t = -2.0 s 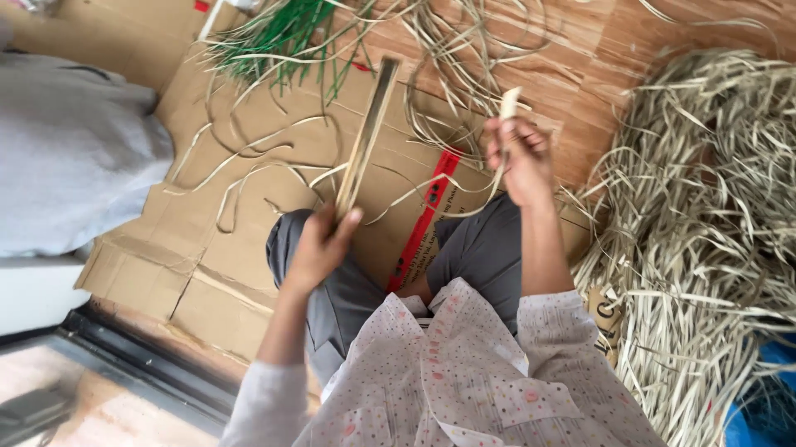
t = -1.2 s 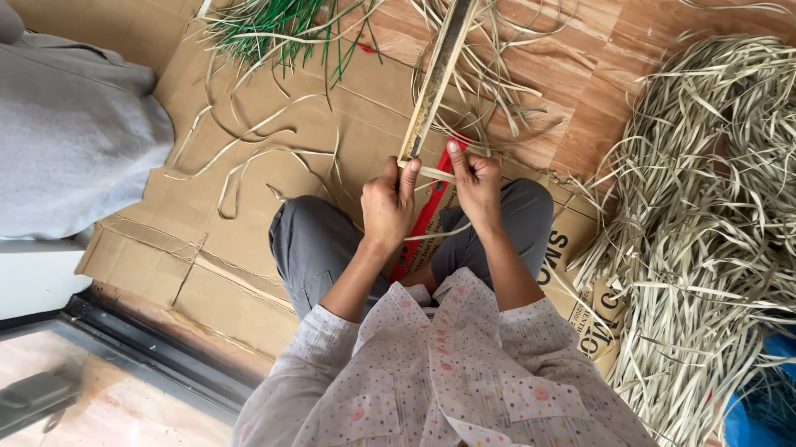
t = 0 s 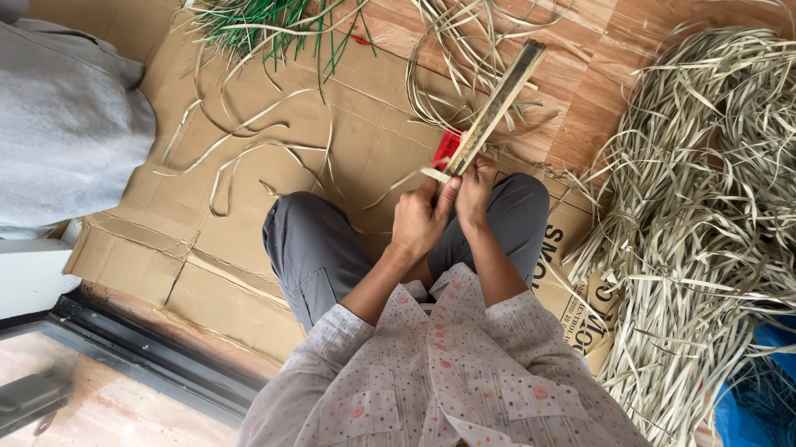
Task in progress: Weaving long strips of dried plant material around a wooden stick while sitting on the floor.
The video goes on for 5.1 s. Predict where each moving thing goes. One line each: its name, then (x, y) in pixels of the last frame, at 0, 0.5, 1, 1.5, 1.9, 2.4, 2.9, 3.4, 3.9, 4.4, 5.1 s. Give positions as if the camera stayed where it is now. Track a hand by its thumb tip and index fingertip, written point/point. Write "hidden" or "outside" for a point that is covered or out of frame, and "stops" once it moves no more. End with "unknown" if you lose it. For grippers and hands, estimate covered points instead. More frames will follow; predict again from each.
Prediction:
flat wooden stick: (485, 120) (472, 115) (480, 130) (454, 136) (488, 139) (465, 145) (401, 113) (453, 167) (482, 136) (529, 182) (437, 124)
long dried plant strips: (417, 174) (431, 169) (398, 167) (387, 172) (398, 165) (381, 187) (447, 148) (444, 145) (426, 170) (408, 180) (389, 173)
left hand: (458, 182)/(439, 204) (454, 177)/(446, 204) (455, 191)/(448, 218) (445, 191)/(425, 208) (458, 198)/(443, 226) (456, 200)/(441, 196) (414, 171)/(390, 149) (439, 204)/(424, 227) (454, 189)/(434, 205) (481, 226)/(461, 244) (437, 169)/(437, 195)
right hand: (467, 146)/(457, 176) (486, 142)/(461, 180) (470, 145)/(456, 176) (495, 147)/(477, 180) (469, 155)/(459, 181) (521, 141)/(482, 162) (505, 143)/(500, 139) (481, 155)/(479, 160) (456, 168)/(452, 174) (483, 138)/(471, 138) (449, 167)/(443, 173)

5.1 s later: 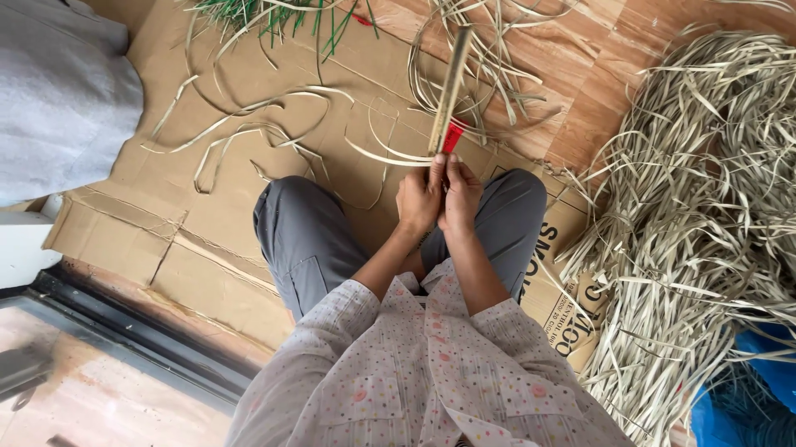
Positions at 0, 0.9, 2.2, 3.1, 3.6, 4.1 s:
flat wooden stick: (445, 109) (509, 140) (440, 98) (445, 106) (440, 105) (385, 101)
long dried plant strips: (392, 158) (397, 142) (394, 146) (412, 152) (419, 156) (421, 155)
left hand: (442, 156)/(440, 183) (477, 199)/(462, 227) (436, 156)/(432, 184) (426, 171)/(429, 205) (421, 172)/(426, 213) (374, 145)/(385, 186)
right hand: (453, 155)/(447, 161) (475, 147)/(467, 149) (443, 155)/(441, 153) (490, 137)/(480, 148) (550, 141)/(538, 147) (603, 148)/(591, 150)

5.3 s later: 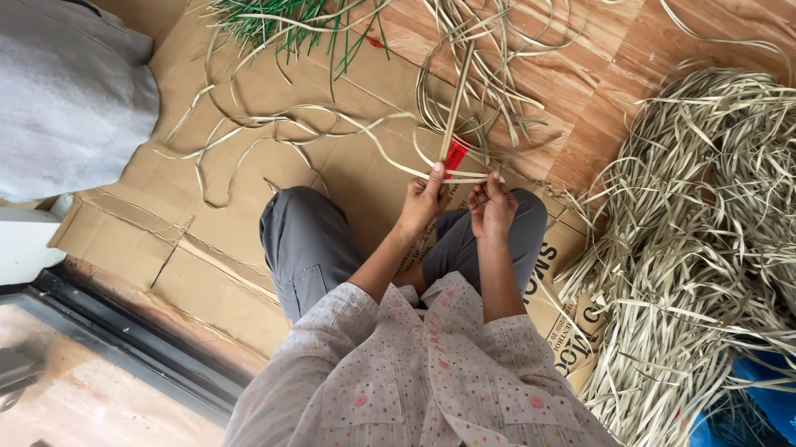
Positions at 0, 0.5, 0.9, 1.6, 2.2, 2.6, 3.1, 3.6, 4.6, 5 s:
flat wooden stick: (453, 118) (457, 123) (450, 118) (391, 103) (474, 151) (474, 135) (453, 122) (445, 135) (466, 120) (486, 121)
long dried plant strips: (404, 166) (416, 168) (448, 178) (453, 170) (403, 167) (396, 168) (424, 160) (440, 167) (402, 173) (403, 173)
left hand: (436, 162)/(435, 202) (440, 163)/(439, 201) (429, 162)/(428, 199) (377, 142)/(373, 176) (468, 184)/(466, 210) (458, 165)/(457, 198) (435, 148)/(441, 180) (424, 152)/(425, 184) (444, 175)/(448, 203) (461, 177)/(449, 206)
right hand: (499, 172)/(487, 173) (575, 177)/(558, 186) (630, 201)/(615, 208) (699, 225)/(696, 226) (480, 185)/(472, 196) (508, 172)/(502, 186) (583, 178)/(575, 192) (618, 199)/(607, 205) (481, 170)/(477, 180) (469, 174)/(466, 180)

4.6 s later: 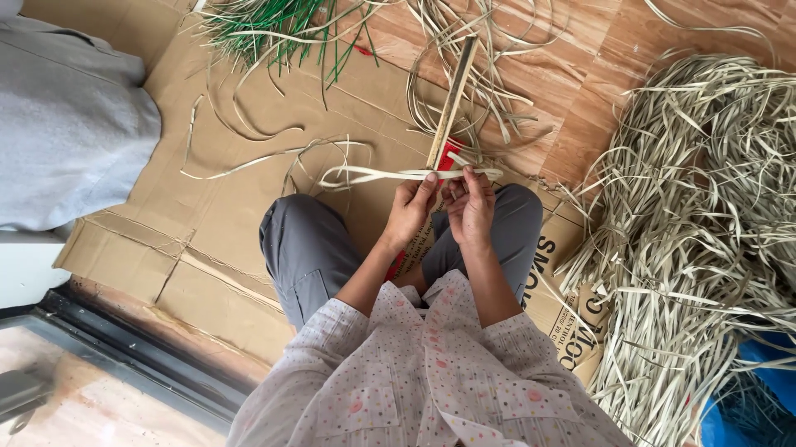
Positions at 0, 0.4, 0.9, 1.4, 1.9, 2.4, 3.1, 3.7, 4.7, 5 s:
flat wooden stick: (448, 118) (467, 118) (461, 115) (476, 123) (471, 119) (372, 98) (438, 136) (466, 130) (478, 114) (462, 114)
long dried plant strips: (388, 175) (389, 175) (396, 166) (402, 172) (406, 161) (453, 141) (417, 176) (426, 175) (432, 170) (467, 176)
left hand: (430, 174)/(436, 201) (446, 176)/(437, 205) (443, 168)/(438, 201) (456, 176)/(445, 211) (441, 178)/(441, 213) (357, 117)/(369, 156) (439, 174)/(444, 195) (454, 182)/(449, 211) (450, 181)/(448, 222) (431, 172)/(438, 214)
right hand: (466, 167)/(464, 177) (455, 172)/(452, 177) (463, 172)/(460, 181) (464, 175)/(459, 180) (494, 150)/(491, 168) (571, 149)/(564, 157) (451, 168)/(451, 167) (457, 165)/(452, 173) (526, 146)/(527, 159) (563, 148)/(552, 159)

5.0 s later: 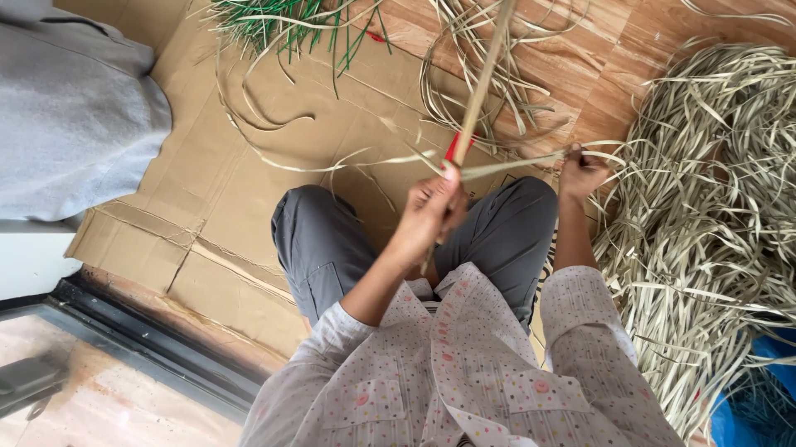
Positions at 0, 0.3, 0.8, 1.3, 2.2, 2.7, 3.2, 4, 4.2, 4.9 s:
flat wooden stick: (475, 106) (420, 152) (468, 116) (461, 108) (478, 95) (419, 101) (435, 93) (479, 112) (488, 116) (397, 107)
long dried plant strips: (479, 170) (433, 131) (428, 170) (415, 155) (430, 156) (458, 151) (456, 154) (424, 165) (418, 165) (421, 147)
left hand: (442, 166)/(450, 208) (433, 156)/(432, 172) (468, 162)/(466, 188) (460, 157)/(459, 180) (454, 165)/(457, 200) (411, 144)/(418, 178) (427, 151)/(432, 186) (463, 175)/(454, 200) (466, 179)/(453, 205) (392, 132)/(398, 169)
right hand: (580, 141)/(568, 152) (528, 136)/(517, 153) (474, 160)/(471, 160) (467, 164)/(461, 172) (502, 142)/(503, 152) (576, 139)/(575, 153) (579, 156)/(536, 154) (458, 163)/(463, 184) (464, 157)/(468, 175) (550, 160)/(546, 167)

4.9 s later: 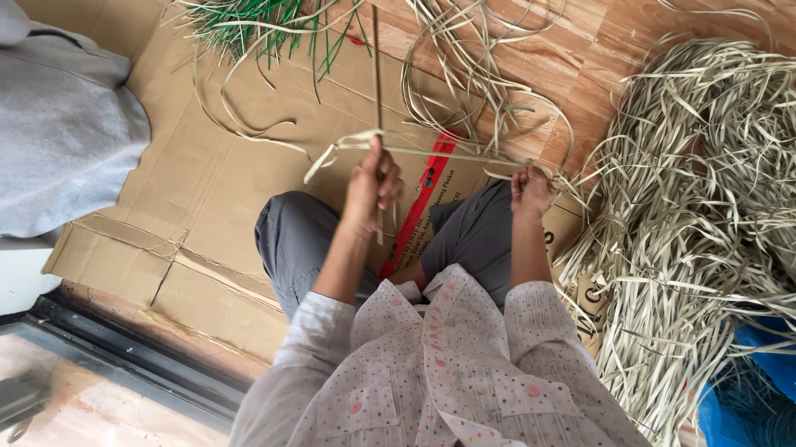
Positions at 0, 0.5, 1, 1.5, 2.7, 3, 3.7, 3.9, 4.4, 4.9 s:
flat wooden stick: (378, 112) (434, 193) (442, 206) (461, 119) (464, 119) (464, 120) (446, 144) (437, 123) (455, 125) (502, 133)
long dried plant strips: (404, 150) (380, 158) (381, 174) (369, 170) (371, 172) (373, 178) (384, 171) (391, 174) (401, 175) (421, 156)
left hand: (375, 137)/(382, 174) (403, 182)/(418, 209) (440, 218)/(437, 237) (447, 171)/(440, 200) (450, 173)/(444, 197) (447, 177)/(441, 205) (445, 189)/(433, 208) (435, 168)/(436, 195) (444, 179)/(440, 213) (467, 193)/(459, 231)
right hand: (532, 159)/(529, 166) (478, 149)/(475, 157) (465, 156)/(465, 162) (457, 172)/(453, 175) (458, 175)/(454, 174) (458, 171)/(453, 174) (467, 166)/(463, 178) (445, 174)/(443, 178) (443, 167)/(437, 177) (467, 161)/(467, 158)

